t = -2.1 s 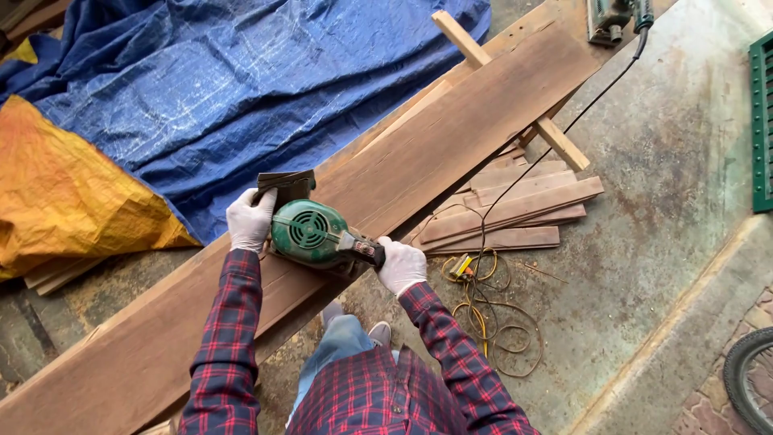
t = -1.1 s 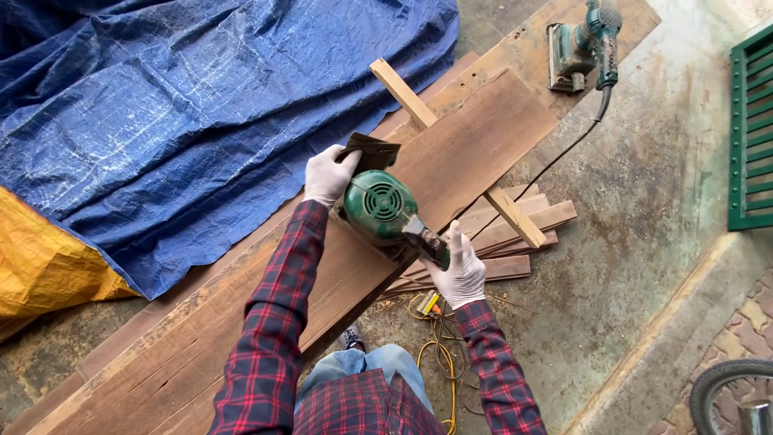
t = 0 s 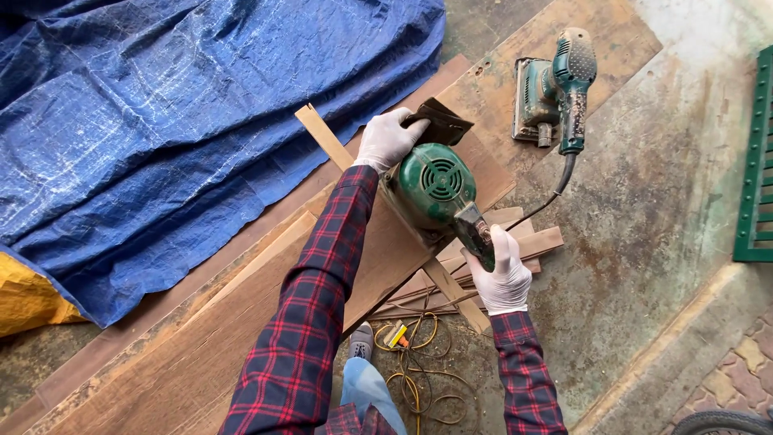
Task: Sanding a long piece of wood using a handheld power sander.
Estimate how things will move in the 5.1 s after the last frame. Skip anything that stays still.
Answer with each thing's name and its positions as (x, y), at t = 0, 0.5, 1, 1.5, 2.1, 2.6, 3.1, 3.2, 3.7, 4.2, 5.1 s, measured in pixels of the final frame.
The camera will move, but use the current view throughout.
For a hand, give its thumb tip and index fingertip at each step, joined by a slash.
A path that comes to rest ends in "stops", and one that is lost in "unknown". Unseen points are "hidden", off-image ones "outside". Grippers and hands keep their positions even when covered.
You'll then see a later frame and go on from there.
small teal orbital sander: (558, 89) (558, 89) (558, 89) (558, 89) (562, 83) (649, 288) outside outside outside outside (500, 323)
folded sandpaper sheets: (441, 122) (427, 122) (429, 110) (321, 230) (329, 248) (331, 246) (252, 378) (241, 409) outside outside (454, 367)
brown power cord: hidden hidden hidden hidden hidden hidden (428, 298) (428, 298) (428, 298) (428, 298) (489, 286)
left hand: (426, 122)/(416, 122) (412, 122)/(406, 123) (412, 111)/(409, 106) (314, 251)/(318, 232) (330, 282)/(334, 247) (331, 275)/(340, 245) (243, 397)/(246, 379) (232, 422)/(237, 402) outside outside/(321, 422) (450, 346)/(454, 346)
right hand: (466, 250)/(496, 228) (472, 239)/(503, 205) (478, 240)/(493, 217) (546, 194)/(562, 177) (551, 117)/(561, 119) (630, 327)/(644, 329) outside outside outside outside (504, 360)/(520, 336)

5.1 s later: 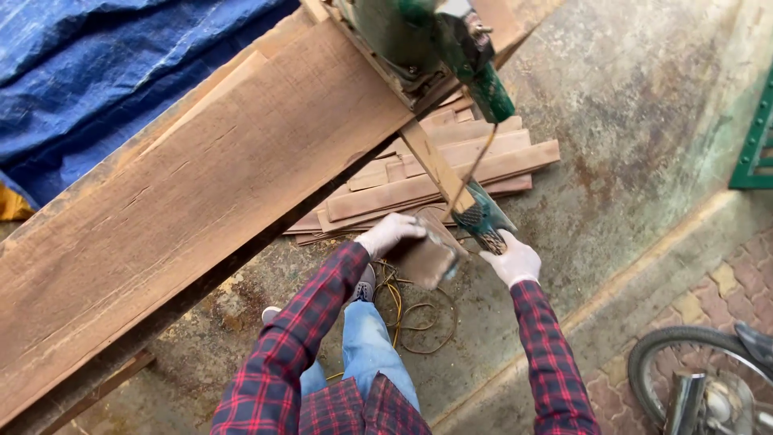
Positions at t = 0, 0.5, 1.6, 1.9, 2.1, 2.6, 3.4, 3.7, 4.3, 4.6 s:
small teal orbital sander: (479, 217) hidden (289, 279) (252, 267) (197, 228) (186, 192) (217, 192) (215, 203) (210, 229) (199, 340)
folded sandpaper sheets: (425, 256) (364, 283) (294, 380) (385, 314) (342, 254) (302, 200) (297, 210) (300, 234) (254, 315) (133, 426)
brown power cord: (471, 172) (463, 198) (460, 205) (452, 204) (435, 176) (460, 197) (555, 172) (492, 145) stops
left hand: (421, 234)/(426, 236) (375, 261)/(383, 256) (265, 365)/(301, 351) (355, 308)/(365, 286) (308, 253)/(324, 232) (258, 209)/(267, 186) (258, 214)/(266, 191) (258, 233)/(267, 213) (216, 298)/(243, 277) (94, 431)/(144, 407)
right hand: (480, 254)/(500, 232) (395, 269)/(393, 256) (388, 305)/(375, 266) (373, 287)/(357, 248) (331, 245)/(315, 210) (368, 225)/(356, 213) (573, 209)/(587, 205) (476, 197)/(481, 177) (287, 250)/(301, 222) (300, 340)/(303, 310)

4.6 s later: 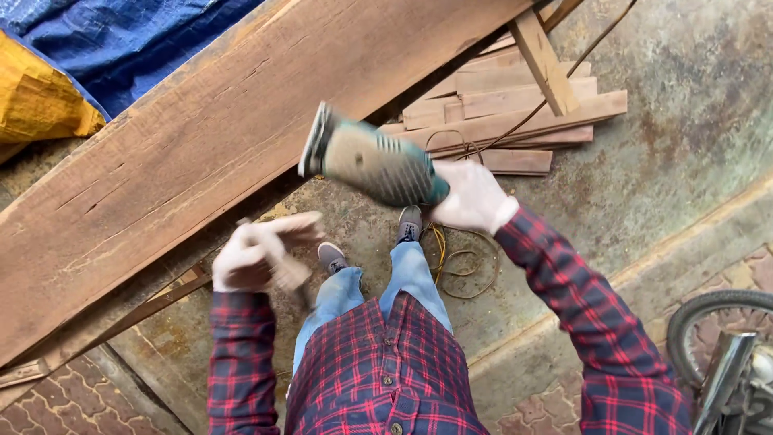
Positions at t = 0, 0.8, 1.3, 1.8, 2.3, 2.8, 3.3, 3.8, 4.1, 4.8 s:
small teal orbital sander: (372, 162) (519, 408) (684, 345) (637, 169) (492, 141) (440, 171) (391, 17) (326, 24) (335, 24) (335, 24)
folded sandpaper sheets: (280, 260) (496, 193) (561, 163) (527, 156) (521, 185) (512, 226) (563, 206) (499, 202) (493, 191) (479, 201)
brown power cord: (568, 75) (535, 136) (542, 87) (534, 82) (573, 84) (571, 103) (585, 75) (555, 87) (589, 122) (628, 251)
left hand: (254, 253)/(284, 249) (495, 173)/(497, 165) (561, 149)/(558, 150) (533, 148)/(529, 134) (513, 197)/(509, 191) (491, 221)/(495, 216) (546, 210)/(547, 200) (494, 187)/(481, 186) (483, 183)/(473, 179) (472, 190)/(472, 186)
right hand: (421, 209)/(424, 183) outside (662, 377)/(668, 378) (620, 203)/(629, 209) (512, 169)/(520, 153) (492, 196)/(476, 173) (437, 95)/(433, 73) (371, 75)/(352, 47) (552, 87)/(514, 97) (593, 269)/(567, 271)

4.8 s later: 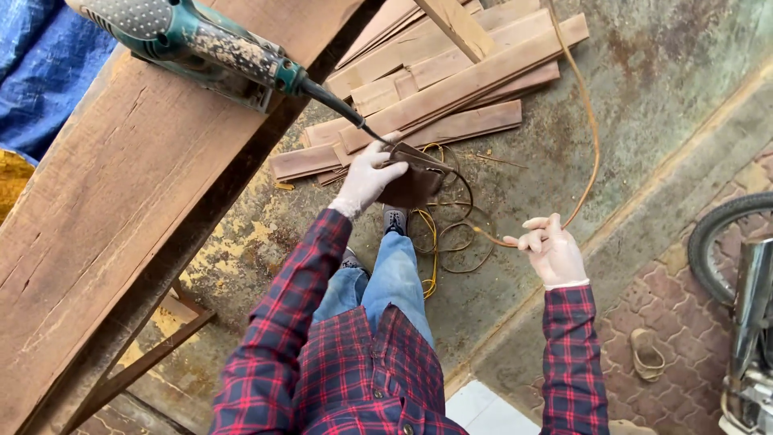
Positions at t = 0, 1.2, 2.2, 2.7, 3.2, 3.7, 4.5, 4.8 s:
small teal orbital sander: (181, 39) (181, 39) (181, 39) (181, 39) (181, 39) (181, 39) (166, 35) (382, 195)
folded sandpaper sheets: (413, 178) (447, 233) hidden hidden (368, 216) (269, 224) (224, 225) (247, 242)
brown power cord: (586, 191) (597, 140) (461, 68) stops
left hand: (400, 169)/(403, 163) (465, 214)/(471, 191) (369, 253)/(365, 247) (407, 240)/(404, 233) (354, 231)/(365, 215) (266, 238)/(260, 228) (204, 221)/(210, 206) (227, 232)/(241, 220)
right hand: (559, 217)/(533, 226) (460, 228)/(447, 230) (497, 158)/(490, 146) (398, 146)/(372, 139) (416, 134)/(410, 123) (299, 34)/(283, 5) (222, 101)/(242, 73) (409, 253)/(423, 216)

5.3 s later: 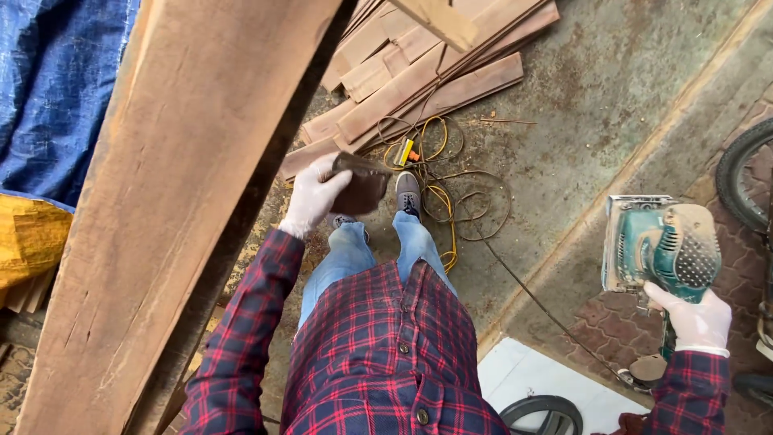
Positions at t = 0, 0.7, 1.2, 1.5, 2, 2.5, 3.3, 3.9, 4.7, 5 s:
small teal orbital sander: (664, 250) (592, 210) (544, 235) (532, 215) (496, 176) (485, 179) (490, 177) (492, 182) (507, 183) (513, 182)
folded sandpaper sheets: (359, 185) (380, 204) (358, 277) (382, 265) (448, 218) (452, 192) (457, 201) (461, 221) (458, 220) (460, 192)
brown power cord: (432, 85) (432, 85) (432, 85) (432, 85) (432, 85) (424, 158) (432, 165) (435, 171) (435, 182) (438, 169)
left hand: (346, 175)/(347, 158) (375, 191)/(374, 185) (351, 262)/(352, 260) (371, 252)/(372, 250) (441, 212)/(436, 211) (445, 188)/(439, 189) (451, 200)/(446, 203) (452, 220)/(453, 217) (450, 217)/(448, 217) (451, 190)/(440, 189)
right hand: (648, 285)/(660, 283) (589, 242)/(596, 233) (544, 263)/(557, 255) (537, 242)/(548, 231) (499, 199)/(506, 191) (491, 201)/(496, 195) (495, 199)/(500, 193) (497, 202)/(503, 195) (509, 203)/(515, 196) (515, 203)/(520, 196)

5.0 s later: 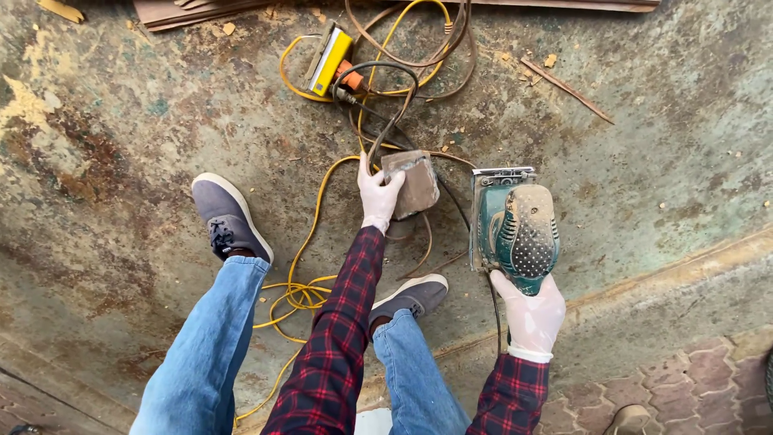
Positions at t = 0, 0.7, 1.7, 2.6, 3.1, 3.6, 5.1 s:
small teal orbital sander: (517, 230) (508, 219) (397, 203) (392, 192) (401, 198) (292, 156) (200, 156)
folded sandpaper sheets: (412, 182) (388, 153) (333, 149) (283, 123) (280, 117) (334, 146) (407, 224)
brown power cord: (393, 121) (405, 60) outside (203, 35) (212, 42) (74, 8) outside
left hand: (398, 171)/(380, 160) (366, 150)/(370, 138) (298, 148)/(318, 127) (237, 131)/(261, 116) (236, 126)/(263, 115) (292, 155)/(305, 125) (377, 210)/(380, 192)
right hand: (496, 274)/(515, 262) (489, 265)/(508, 254) (401, 234)/(412, 205) (410, 229)/(417, 196) (412, 226)/(422, 212) (357, 193)/(359, 163) (226, 195)/(250, 169)

